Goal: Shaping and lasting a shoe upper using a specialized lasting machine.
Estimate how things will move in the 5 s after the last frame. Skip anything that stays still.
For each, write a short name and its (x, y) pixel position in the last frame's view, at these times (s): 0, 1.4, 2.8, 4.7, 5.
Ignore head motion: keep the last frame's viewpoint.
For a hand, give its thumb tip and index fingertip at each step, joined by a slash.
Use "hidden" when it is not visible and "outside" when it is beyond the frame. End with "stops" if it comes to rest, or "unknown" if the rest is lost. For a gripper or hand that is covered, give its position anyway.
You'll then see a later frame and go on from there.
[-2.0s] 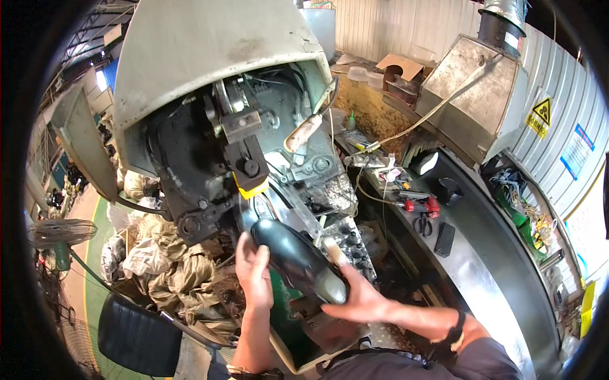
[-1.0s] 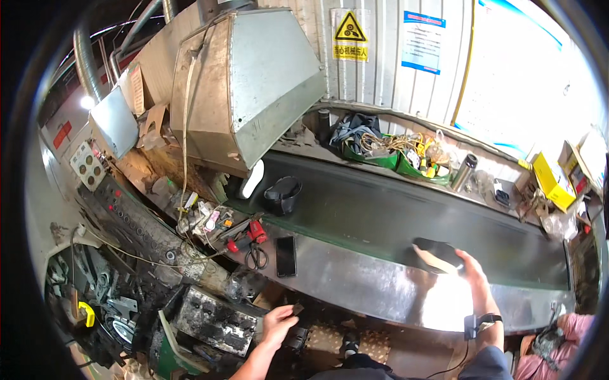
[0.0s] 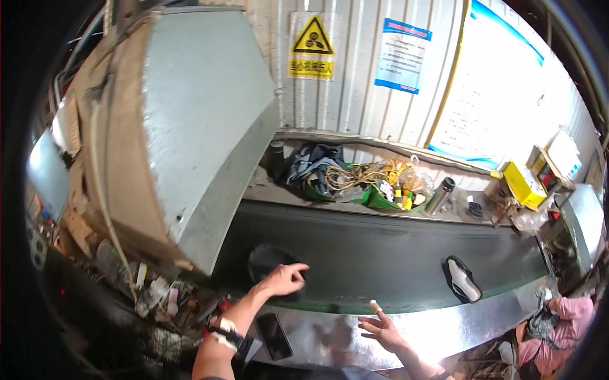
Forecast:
black leather shoe upper: (270, 263) (396, 316) (363, 354) hidden hidden
green shoe last: hidden (357, 335) (389, 372) hidden hidden
left hand: (303, 283)/(306, 267) (368, 369)/(382, 365) (351, 331)/(335, 329) unknown
right hand: (364, 324)/(371, 305) (422, 328)/(415, 319) outside/(384, 361) unknown

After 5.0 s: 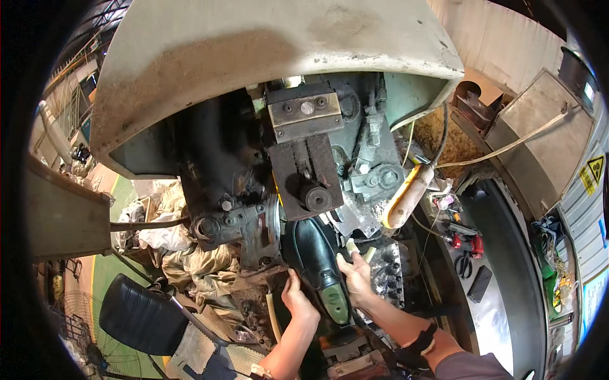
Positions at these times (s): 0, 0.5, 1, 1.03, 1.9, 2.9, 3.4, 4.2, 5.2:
left hand: (291, 269)/(300, 263) (258, 288)/(263, 285) (281, 349)/(276, 346) (278, 350)/(273, 347) (341, 292)/(291, 270) (344, 296)/(302, 275) (343, 297)/(301, 278) (311, 288)/(307, 278) (313, 299)/(315, 286)
right hand: (338, 255)/(343, 245) (378, 258)/(380, 249) (396, 307)/(396, 307) (395, 306)/(396, 307) (365, 300)/(366, 284) (364, 299)/(369, 293) (365, 299)/(369, 294) (368, 296)/(371, 291) (321, 304)/(351, 254)

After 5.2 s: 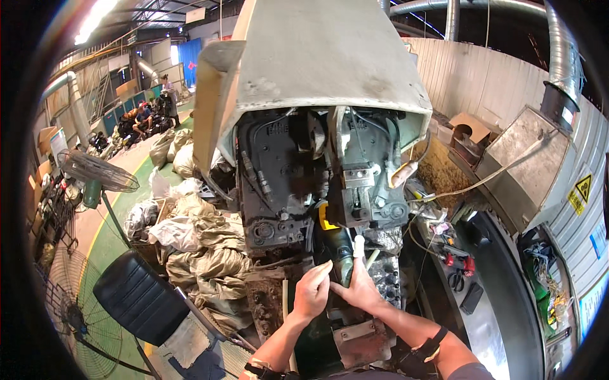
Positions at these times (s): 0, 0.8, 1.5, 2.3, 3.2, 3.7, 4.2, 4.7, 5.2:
black leather shoe upper: (337, 247) (401, 309) outside outside stops
green shoe last: (346, 271) (428, 351) outside outside stops
black leather shoe upper: (479, 226) (479, 226) (479, 226) (476, 233) (508, 335) (509, 360) (516, 361) (483, 339) (486, 337)
green shoe last: hidden hidden hidden hidden hidden (508, 308) (501, 348) (472, 362) (476, 358)
left hand: (327, 277)/(330, 265) (416, 286)/(412, 281) (434, 336)/(431, 332) (473, 250)/(476, 246) (461, 247)/(459, 234) (500, 318)/(510, 312) (494, 357)/(491, 357) (492, 324)/(488, 326) (493, 321)/(487, 321)
right hand: (332, 286)/(361, 244) (424, 370)/(451, 335) outside (503, 323)/(500, 323) (503, 347)/(505, 350) (505, 367)/(505, 370) (517, 369)/(519, 366) (467, 369)/(479, 358) (481, 360)/(499, 358)

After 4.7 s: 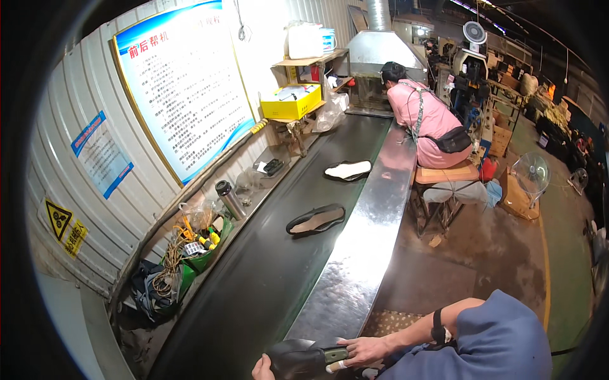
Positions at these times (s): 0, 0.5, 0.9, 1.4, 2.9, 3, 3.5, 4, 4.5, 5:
black leather shoe upper: (297, 360) (292, 356) (304, 364) (311, 356) hidden hidden hidden hidden hidden hidden
green shoe last: (333, 355) (326, 354) (342, 356) (348, 348) hidden hidden hidden hidden hidden hidden
left hand: (268, 355)/(271, 353) (261, 350)/(267, 357) (280, 367)/(284, 371) (285, 365)/(282, 372) unknown
right hand: (353, 363)/(334, 365) (335, 362)/(317, 341) (355, 360)/(326, 353) (365, 366)/(327, 350) unknown

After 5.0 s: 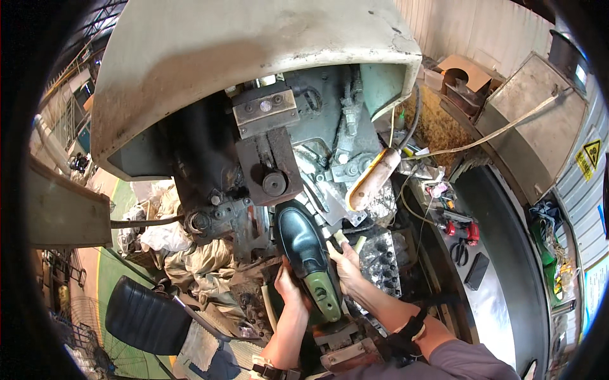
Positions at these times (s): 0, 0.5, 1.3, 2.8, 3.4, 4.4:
black leather shoe upper: (301, 242) (303, 240) (302, 243) (294, 272) stops
left hand: (283, 258)/(297, 254) (282, 257)/(304, 250) (279, 251)/(307, 243) (335, 275)/(300, 255) (343, 277)/(307, 256) (353, 286)/(311, 259)
right hand: (328, 242)/(333, 234) (338, 248)/(334, 242) (337, 246)/(322, 251) (365, 280)/(367, 266) (371, 280)/(376, 268) (373, 279)/(380, 271)

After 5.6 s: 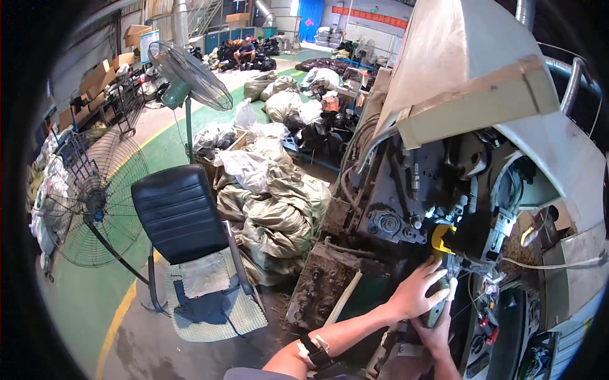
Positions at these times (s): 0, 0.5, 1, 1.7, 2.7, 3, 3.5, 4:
black leather shoe upper: (440, 267) (425, 309) (466, 344) outside hidden hidden hidden hidden
green shoe last: (435, 302) (453, 333) outside outside hidden hidden hidden hidden
black leather shoe upper: hidden hidden (512, 303) (512, 303) (502, 324) outside outside outside
left hand: (445, 292)/(444, 272) (427, 270)/(418, 260) (451, 305)/(455, 309) outside (503, 327)/(501, 324) (501, 306)/(504, 299) (494, 303)/(500, 293) (501, 353)/(510, 354)
right hand: (410, 318)/(441, 291) (440, 353)/(462, 317) outside/(484, 371) unknown

